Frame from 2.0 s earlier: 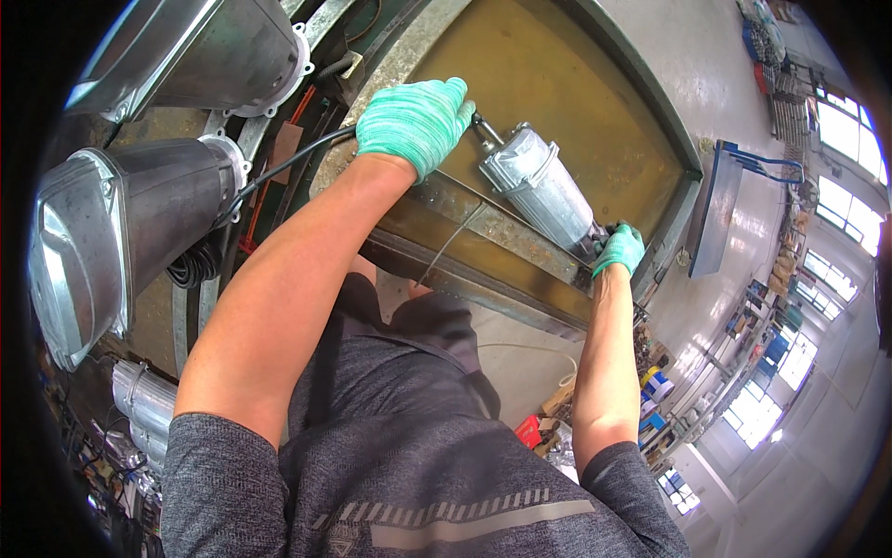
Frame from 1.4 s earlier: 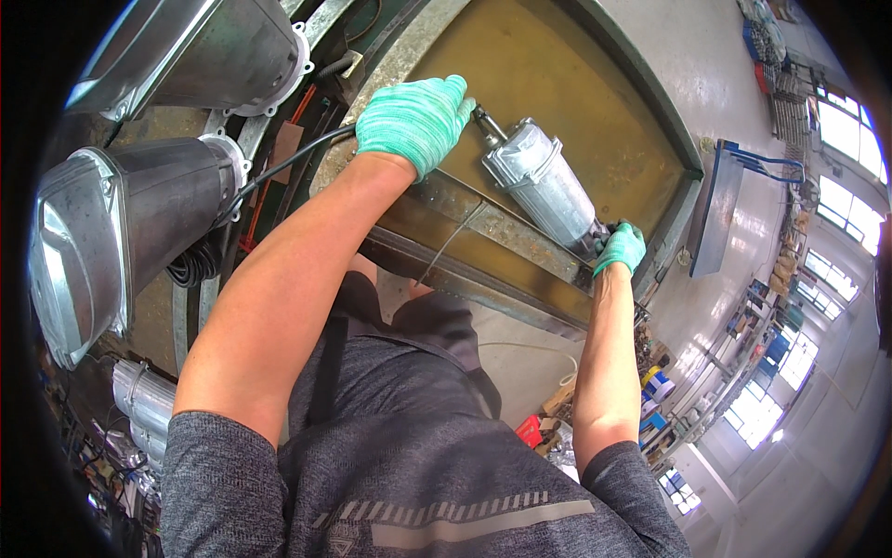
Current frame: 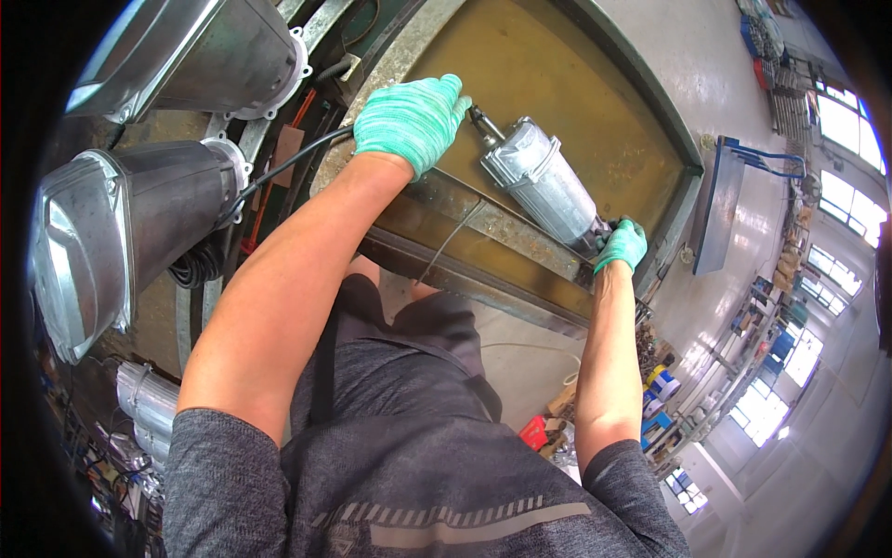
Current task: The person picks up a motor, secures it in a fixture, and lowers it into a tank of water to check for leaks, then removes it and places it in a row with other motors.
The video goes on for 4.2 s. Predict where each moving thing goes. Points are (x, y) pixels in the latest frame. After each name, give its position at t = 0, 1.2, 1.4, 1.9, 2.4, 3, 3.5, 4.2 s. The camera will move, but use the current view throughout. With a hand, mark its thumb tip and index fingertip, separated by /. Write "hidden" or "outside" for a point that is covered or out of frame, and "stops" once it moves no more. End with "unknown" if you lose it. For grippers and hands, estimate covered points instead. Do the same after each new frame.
silver cylindrical motor: (541, 184) (529, 300) (528, 304) (516, 279) (516, 278) (511, 280) (497, 276) (516, 279)
small dark metal fixture cap: (602, 233) (593, 319) (589, 317) (585, 310) (583, 311) (583, 313) (577, 308) (584, 319)
left hand: (466, 101)/(442, 97) (290, 193)/(295, 190) (332, 241)/(309, 214) outside outside outside outside (393, 230)/(393, 191)
right hand: (623, 216)/(620, 218) (609, 310)/(616, 306) (603, 304)/(606, 299) (592, 299)/(591, 292) (592, 300)/(592, 292) (593, 299)/(593, 292) (589, 298)/(588, 288) (595, 307)/(591, 302)

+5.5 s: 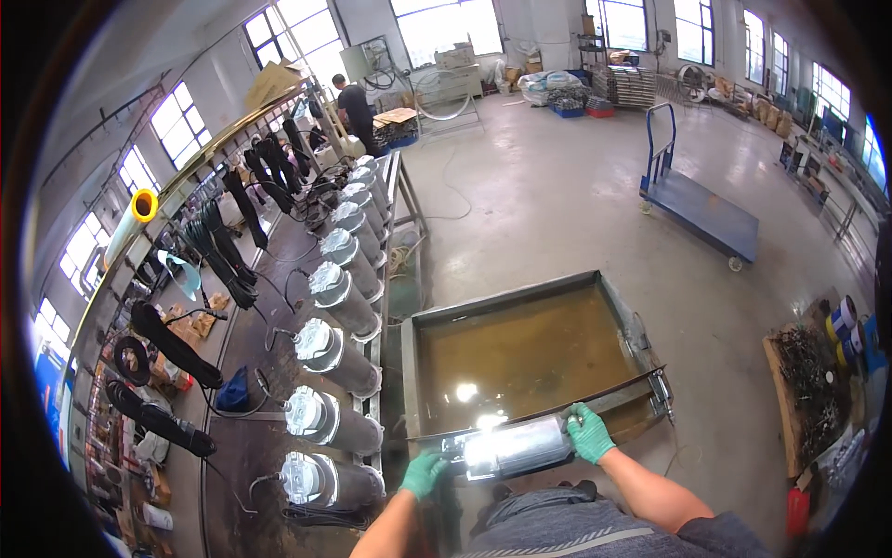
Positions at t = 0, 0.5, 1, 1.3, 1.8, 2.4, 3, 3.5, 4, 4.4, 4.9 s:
left hand: (448, 463)/(447, 454) (454, 473)/(447, 457) (446, 465)/(445, 456) (442, 460)/(446, 462) (436, 458)/(442, 469) (420, 450)/(427, 462) (488, 469)/(457, 455) (479, 471)/(452, 453) (485, 468)/(455, 452) stops
right hand: (572, 420)/(566, 418) (572, 419)/(566, 418) (570, 419)/(564, 418) (572, 419)/(565, 418) (570, 417)/(564, 416) (578, 412)/(572, 411) (574, 430)/(591, 411) (576, 434)/(578, 428) (582, 422)/(572, 412) (582, 430)/(571, 427) (580, 420)/(578, 416)

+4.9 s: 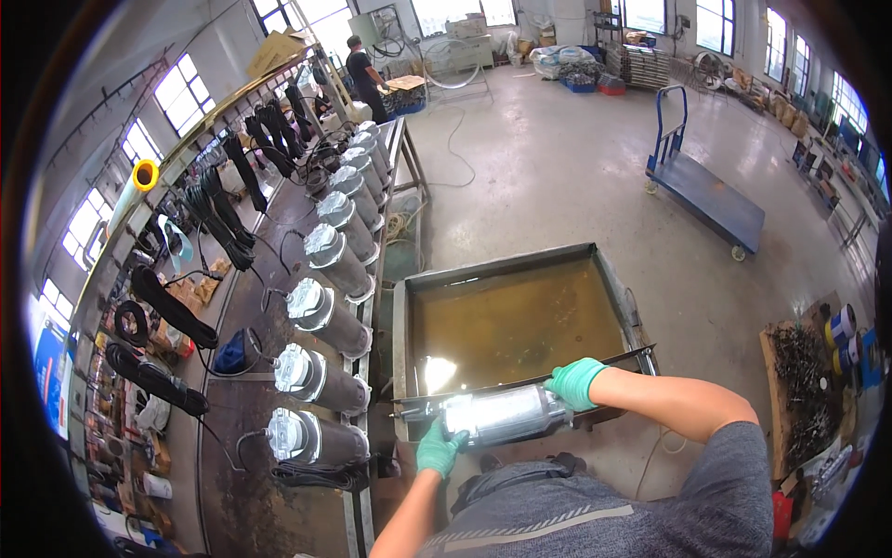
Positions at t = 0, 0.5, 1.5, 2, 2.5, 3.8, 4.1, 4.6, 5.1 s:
silver cylindrical motor: (498, 416) (499, 414) (506, 414) (506, 414) (520, 414) (478, 434) (379, 510) (332, 540) (331, 541)
small dark metal fixture cap: (557, 398) (562, 396) (590, 365) (654, 398) (612, 396) hidden hidden hidden (408, 533)
coiled black power cable: (319, 477) (319, 477) (319, 477) (319, 477) (319, 477) outside hidden hidden outside
left hand: (467, 433)/(441, 415) (468, 434)/(443, 412) (463, 436)/(438, 417) (461, 435)/(438, 415) (354, 491)/(358, 502) unknown
right hand: (562, 393)/(561, 388) (556, 393)/(554, 382) (592, 366)/(587, 357) (655, 383)/(660, 381) (610, 383)/(609, 386) (535, 401)/(535, 406) (428, 491)/(429, 499) (370, 537)/(374, 542) (385, 526)/(397, 526)

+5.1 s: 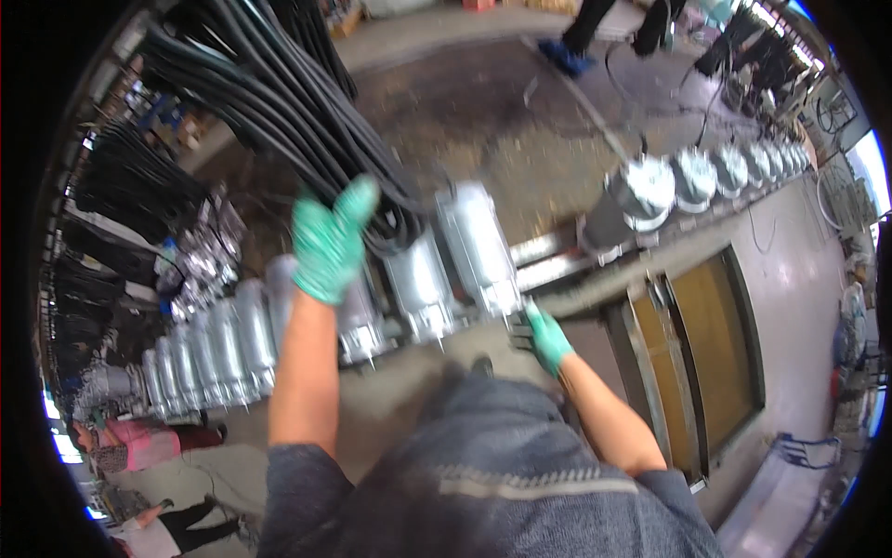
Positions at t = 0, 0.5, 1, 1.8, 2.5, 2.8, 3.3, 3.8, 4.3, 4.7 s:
small dark metal fixture cap: (523, 331) (603, 361) (617, 385) (637, 389) (599, 477) hidden hidden hidden hidden hidden
coiled black power cable: (286, 119) (383, 14) outside outside stops
coiled black power cable: (588, 22) (588, 22) (588, 22) (588, 22) (588, 22) (588, 22) outside (580, 2) (610, 128) (610, 128)
left hand: (367, 182)/(351, 150) (407, 99)/(363, 86) (404, 39)/(388, 32) (386, 55)/(343, 51) (492, 56)/(463, 34) (561, 33)/(513, 2) (591, 47)/(563, 29) (568, 89)/(542, 70) (599, 143)/(571, 162) (636, 130)/(629, 161)
right hand: (529, 306)/(517, 311) (625, 339)/(613, 344) (640, 364)/(625, 368) (652, 370)/(642, 373) (606, 466)/(600, 470) (615, 469)/(614, 473) (618, 460)/(613, 465) (613, 473)/(606, 476) (606, 478)/(599, 478) (599, 476)/(592, 476)

